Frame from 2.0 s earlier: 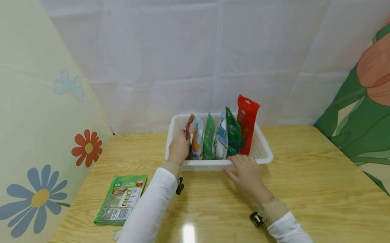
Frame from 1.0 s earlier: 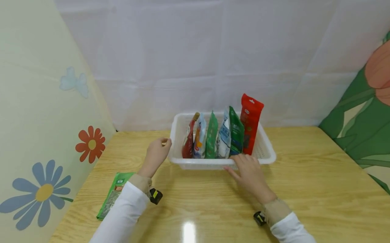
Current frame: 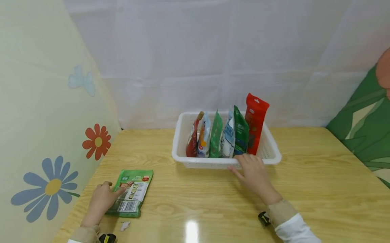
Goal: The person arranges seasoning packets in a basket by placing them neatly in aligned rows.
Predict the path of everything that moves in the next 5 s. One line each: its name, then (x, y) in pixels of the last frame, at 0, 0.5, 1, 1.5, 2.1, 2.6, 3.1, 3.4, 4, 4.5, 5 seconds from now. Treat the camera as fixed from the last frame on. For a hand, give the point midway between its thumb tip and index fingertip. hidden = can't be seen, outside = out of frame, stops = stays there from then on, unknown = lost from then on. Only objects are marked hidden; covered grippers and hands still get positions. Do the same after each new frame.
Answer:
green seasoning packet with white label and barcode: (130, 193) (130, 193) (131, 193) (130, 194) (133, 192) (135, 191) (139, 189) (141, 187) (146, 180) (140, 165) (145, 151)
left hand: (127, 188) (127, 193) (127, 193) (128, 197) (128, 191) (132, 188) (139, 187) (141, 184) (146, 179) (141, 168) (146, 154)

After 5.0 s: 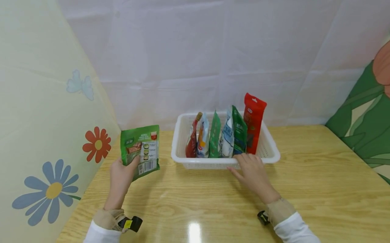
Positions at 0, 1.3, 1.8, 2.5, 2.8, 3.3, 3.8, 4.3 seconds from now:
green seasoning packet with white label and barcode: (141, 151) (161, 129) (170, 128) (188, 128) (188, 128) (187, 131) (189, 131) (191, 133)
left hand: (145, 156) (170, 134) (178, 132) (191, 129) (192, 130) (193, 135) (195, 133) (198, 133)

